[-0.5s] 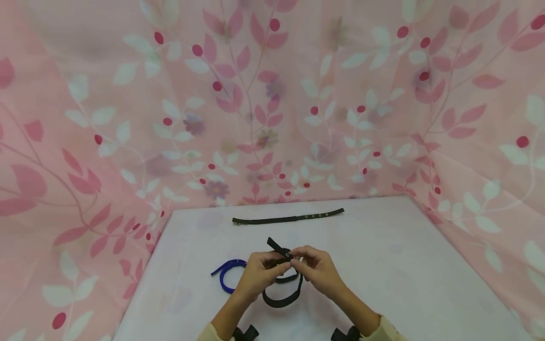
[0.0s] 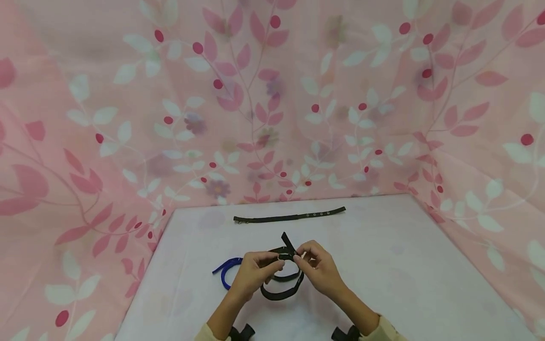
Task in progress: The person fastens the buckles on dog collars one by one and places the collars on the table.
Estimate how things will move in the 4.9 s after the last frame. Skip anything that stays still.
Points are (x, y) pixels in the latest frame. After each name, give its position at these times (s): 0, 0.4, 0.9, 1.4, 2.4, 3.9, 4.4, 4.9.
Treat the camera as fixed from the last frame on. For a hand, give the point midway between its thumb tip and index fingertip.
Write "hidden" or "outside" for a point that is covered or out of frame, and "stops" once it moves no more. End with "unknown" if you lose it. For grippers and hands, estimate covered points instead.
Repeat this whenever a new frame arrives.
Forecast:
right hand: (293, 259) (292, 253) (288, 254) (286, 255) (293, 244) (289, 254) stops

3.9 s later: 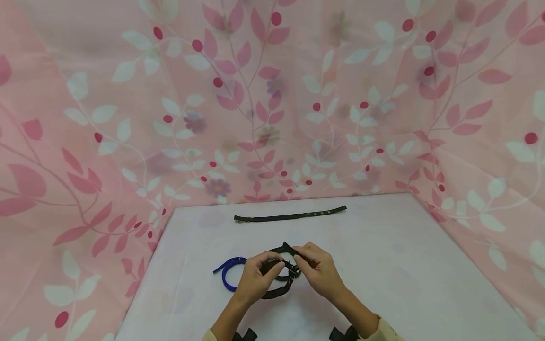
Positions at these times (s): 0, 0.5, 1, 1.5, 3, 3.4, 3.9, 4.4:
black dog collar: (280, 275) (280, 274) (278, 271) (277, 267) (283, 270) (283, 269) (282, 265) (292, 269)
left hand: (283, 265) (284, 264) (281, 260) (280, 260) (277, 260) (279, 261) (272, 244) (286, 253)
right hand: (290, 254) (289, 257) (290, 256) (287, 263) (296, 255) (294, 255) (294, 255) (303, 258)

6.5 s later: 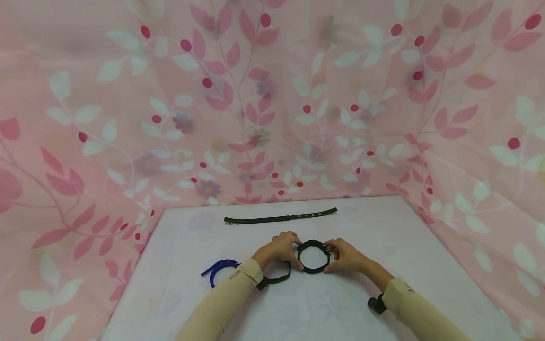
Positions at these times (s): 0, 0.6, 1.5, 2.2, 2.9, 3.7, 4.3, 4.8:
olive green dog collar: (281, 219) (281, 219) (281, 219) (281, 219) (277, 222) (278, 226) (276, 240) (271, 280)
left hand: (301, 259) (279, 239) (212, 220) (223, 217) (230, 225) (230, 226) (226, 223) (228, 230)
right hand: (323, 259) (327, 249) (342, 221) (331, 213) (326, 219) (326, 215) (322, 221) (311, 236)

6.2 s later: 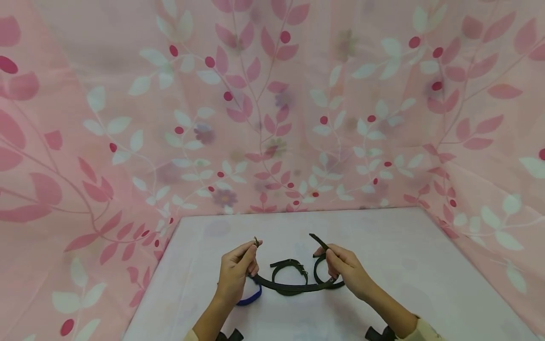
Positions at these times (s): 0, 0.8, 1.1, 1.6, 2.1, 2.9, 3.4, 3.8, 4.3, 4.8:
left hand: (257, 247) (266, 250) (268, 252) (278, 257) (287, 262) (294, 266) (300, 272) (301, 275) (297, 276) (297, 283)
right hand: (319, 255) (317, 256) (318, 255) (311, 260) (303, 263) (300, 264) (300, 263) (295, 269) (298, 267) (300, 264)

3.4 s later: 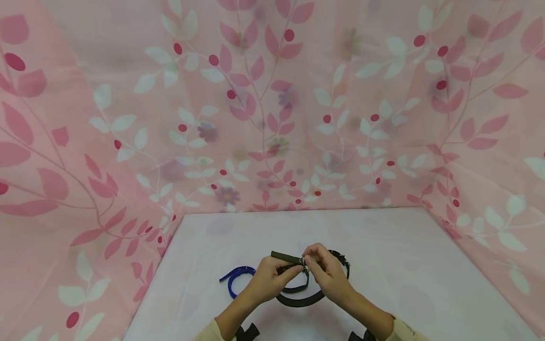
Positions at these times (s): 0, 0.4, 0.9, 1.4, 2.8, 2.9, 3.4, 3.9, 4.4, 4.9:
olive green dog collar: (300, 282) (299, 285) (304, 284) (296, 281) (295, 277) (295, 278) (295, 278) (297, 276) (295, 275) (294, 269)
left hand: (302, 270) (302, 273) (299, 274) (299, 281) (297, 270) (298, 272) (299, 273) (300, 275) (298, 271) (298, 269)
right hand: (302, 261) (297, 267) (300, 265) (302, 263) (312, 251) (313, 250) (311, 252) (308, 253) (305, 253) (303, 251)

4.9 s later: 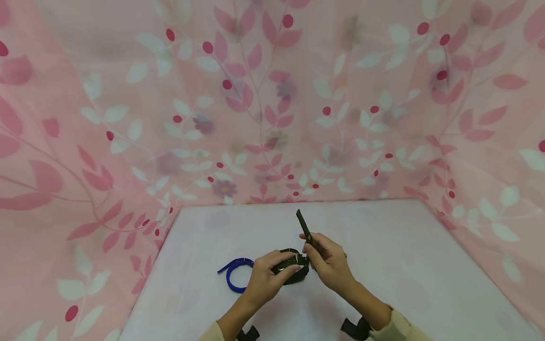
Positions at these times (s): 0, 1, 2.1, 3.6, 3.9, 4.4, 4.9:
olive green dog collar: (293, 263) (285, 263) (277, 259) (282, 258) (282, 260) (281, 262) (280, 265)
left hand: (297, 264) (283, 256) (275, 250) (283, 258) (285, 260) stops
right hand: (302, 245) (308, 242) (300, 249) (294, 259) stops

